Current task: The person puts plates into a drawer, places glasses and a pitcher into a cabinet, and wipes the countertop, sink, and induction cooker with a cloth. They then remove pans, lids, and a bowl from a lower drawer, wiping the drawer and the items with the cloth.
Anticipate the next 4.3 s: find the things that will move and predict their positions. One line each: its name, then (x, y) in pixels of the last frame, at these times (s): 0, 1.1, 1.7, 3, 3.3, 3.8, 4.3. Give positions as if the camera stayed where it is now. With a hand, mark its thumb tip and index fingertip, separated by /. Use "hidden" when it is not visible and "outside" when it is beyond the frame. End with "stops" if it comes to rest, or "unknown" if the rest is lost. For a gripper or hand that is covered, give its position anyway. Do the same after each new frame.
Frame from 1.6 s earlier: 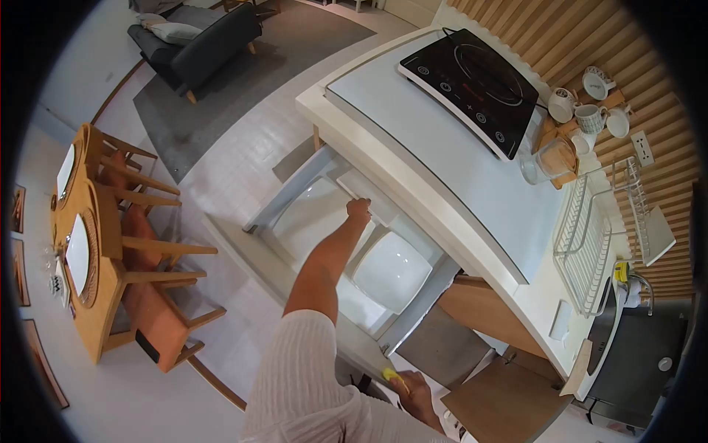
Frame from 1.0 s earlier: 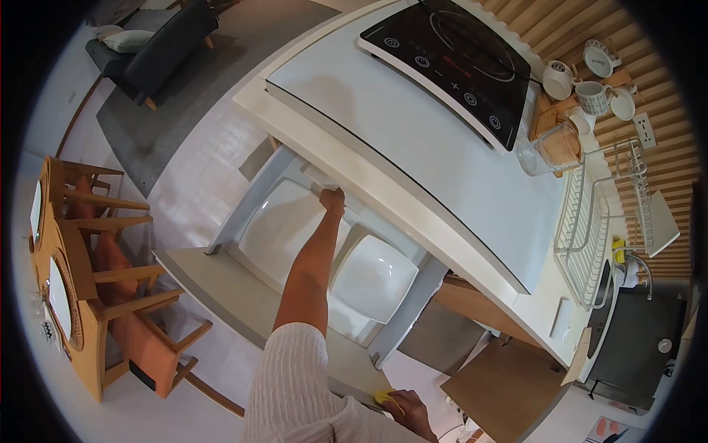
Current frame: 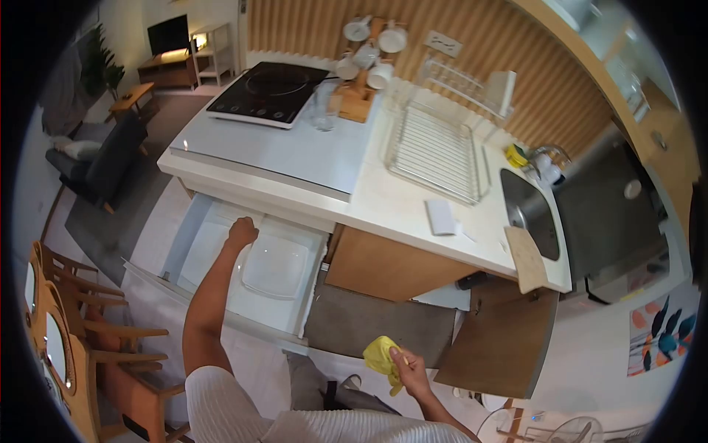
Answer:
yellow cloth: (383, 359) (512, 327) (530, 285) (413, 321) (266, 237) (258, 275) (268, 249)
white rectangular plate: (500, 92) (503, 82) (525, 86) (404, 296) (247, 251) (213, 244) (238, 223)
left hand: (255, 225)/(248, 225) (516, 90)/(507, 87) (527, 91)/(524, 92) (407, 336)/(411, 308) (199, 235)/(229, 236) (189, 221)/(200, 230) (219, 203)/(217, 199)
right hand: (394, 349)/(386, 355) (536, 329)/(534, 317) (553, 283)/(552, 270) (388, 387)/(400, 367) (235, 266)/(239, 258) (236, 240)/(238, 244) (256, 221)/(262, 223)

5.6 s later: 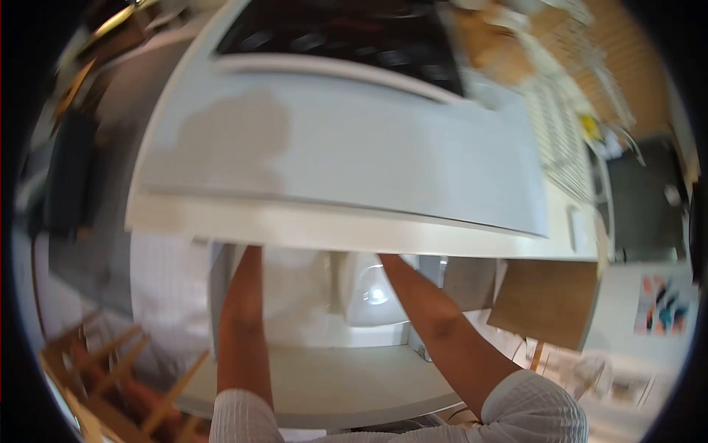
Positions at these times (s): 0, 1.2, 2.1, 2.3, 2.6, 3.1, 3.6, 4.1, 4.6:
yellow cloth: hidden (550, 332) (565, 222) (565, 222) (565, 222) (565, 222) hidden hidden hidden
tall clear drinking glass: (507, 74) (507, 74) (530, 65) (644, 146) (678, 199) (690, 219) hidden hidden hidden
left hand: (271, 200)/(258, 188) (565, 257)/(561, 212) (543, 96)/(536, 64) (643, 170)/(650, 138) (680, 220)/(687, 193) unknown
right hand: (353, 221)/(359, 207) (587, 352)/(585, 345) (635, 222)/(634, 215) (654, 210)/(648, 196) (679, 208)/(675, 194) (691, 226)/(692, 224) unknown

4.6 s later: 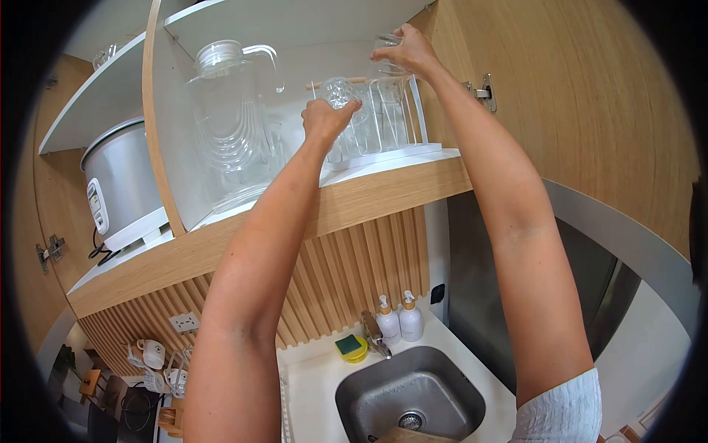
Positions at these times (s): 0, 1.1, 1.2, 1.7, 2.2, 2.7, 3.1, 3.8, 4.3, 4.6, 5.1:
tall clear drinking glass: (388, 64) (384, 111) stops
glass pitcher with white lid: (233, 126) (233, 126) (233, 126) (233, 126) (233, 126) (226, 124) (232, 120) (187, 123) (80, 193) (65, 220) (62, 238)
left hand: (361, 104)/(326, 112) (375, 127)/(333, 130) (374, 135)/(336, 136) (365, 148)/(341, 142) (261, 133)/(184, 103) (249, 126)/(170, 105) (247, 120)/(172, 111) (159, 128)/(120, 119) unknown
right hand: (369, 54)/(396, 30) (367, 89)/(389, 72) (375, 79)/(399, 64) (412, 141)/(424, 130) (422, 145)/(442, 147) (431, 146)/(442, 143) (438, 146)/(441, 143) (431, 148)/(444, 150) (253, 112)/(263, 97) (245, 134)/(256, 127) (247, 126)/(253, 122)

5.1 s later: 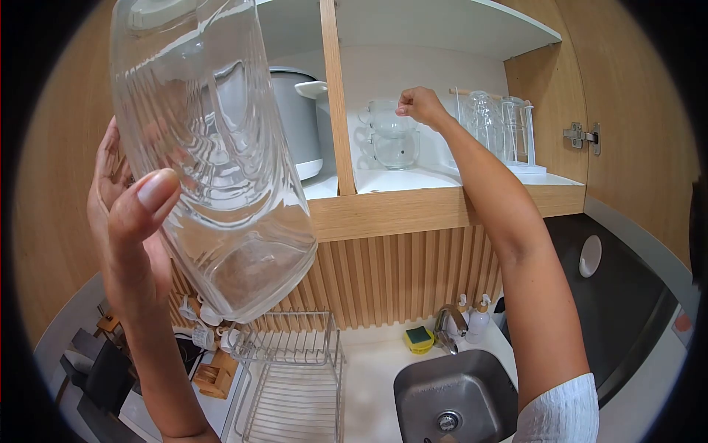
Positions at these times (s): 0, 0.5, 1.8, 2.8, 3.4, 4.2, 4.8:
glass pitcher with white lid: (212, 155) (206, 153) (241, 422) (273, 397) stops
clear glass mug: (389, 120) (390, 112) (375, 420) (368, 424) stops
clear glass mug: (393, 152) (393, 152) (393, 152) (393, 152) (393, 152) (417, 110) (452, 371)
left hand: (155, 169)/(143, 113) (154, 175)/(135, 116) outside/(210, 437) (297, 422)/(248, 409) (296, 421)/(245, 410) (302, 427)/(248, 415) (294, 438)/(246, 435)
right hand: (395, 110)/(400, 107) (401, 101)/(404, 101) (391, 429)/(390, 428) (385, 433)/(384, 430) (432, 165)/(424, 155) (433, 100)/(439, 104) (476, 371)/(474, 377)

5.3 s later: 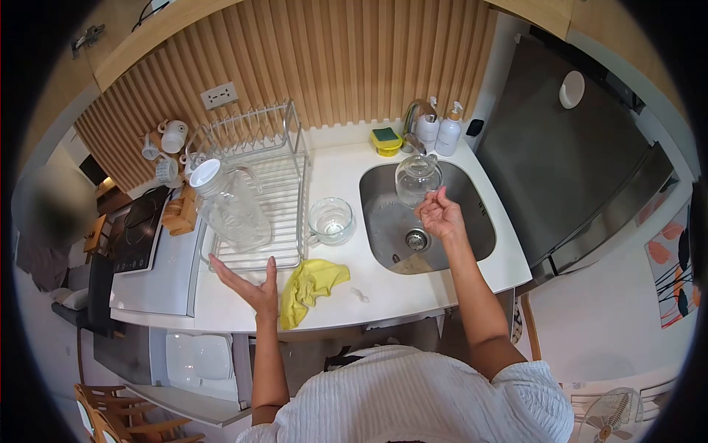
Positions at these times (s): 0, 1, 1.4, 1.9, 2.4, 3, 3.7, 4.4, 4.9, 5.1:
clear glass mug: (331, 220) (331, 220) (331, 220) (329, 220) (328, 221) (361, 184) outside outside outside outside
clear glass mug: (418, 181) (372, 267) (320, 296) (263, 319) (276, 318) (244, 265) hidden outside outside outside
left hand: (268, 256)/(216, 254) (335, 262)/(352, 236) (300, 320)/(298, 263) (249, 345)/(234, 303) (259, 343)/(248, 299) (215, 306)/(210, 242) unknown
right hand: (445, 182)/(439, 189) (411, 266)/(411, 253) (355, 270)/(344, 253) (301, 243)/(304, 239) (301, 245)/(298, 233) (396, 192)/(391, 204) outside outside stops

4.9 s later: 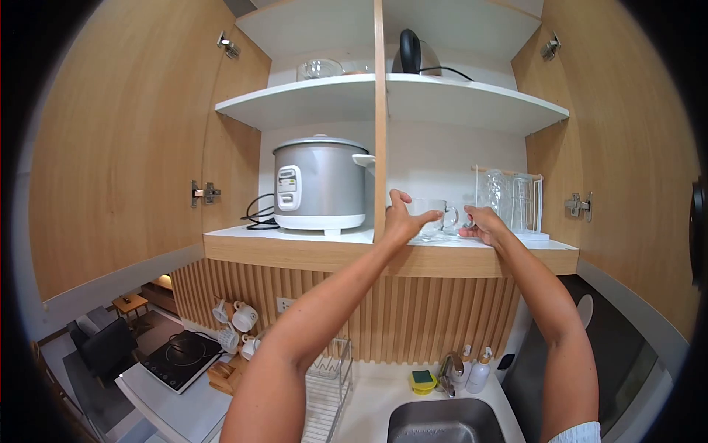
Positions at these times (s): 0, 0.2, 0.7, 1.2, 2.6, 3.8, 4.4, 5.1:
left hand: (442, 213)/(406, 197) (442, 211)/(404, 195) (441, 212)/(397, 186) (441, 214)/(407, 195) (431, 212)/(419, 205) (418, 205)/(417, 192) (231, 384)/(227, 375) unknown
right hand: (464, 203)/(464, 213) (464, 203)/(464, 212) (465, 202)/(466, 216) (465, 204)/(470, 213) (466, 207)/(468, 214) (456, 202)/(473, 207) (482, 214)/(474, 220) (231, 441)/outside

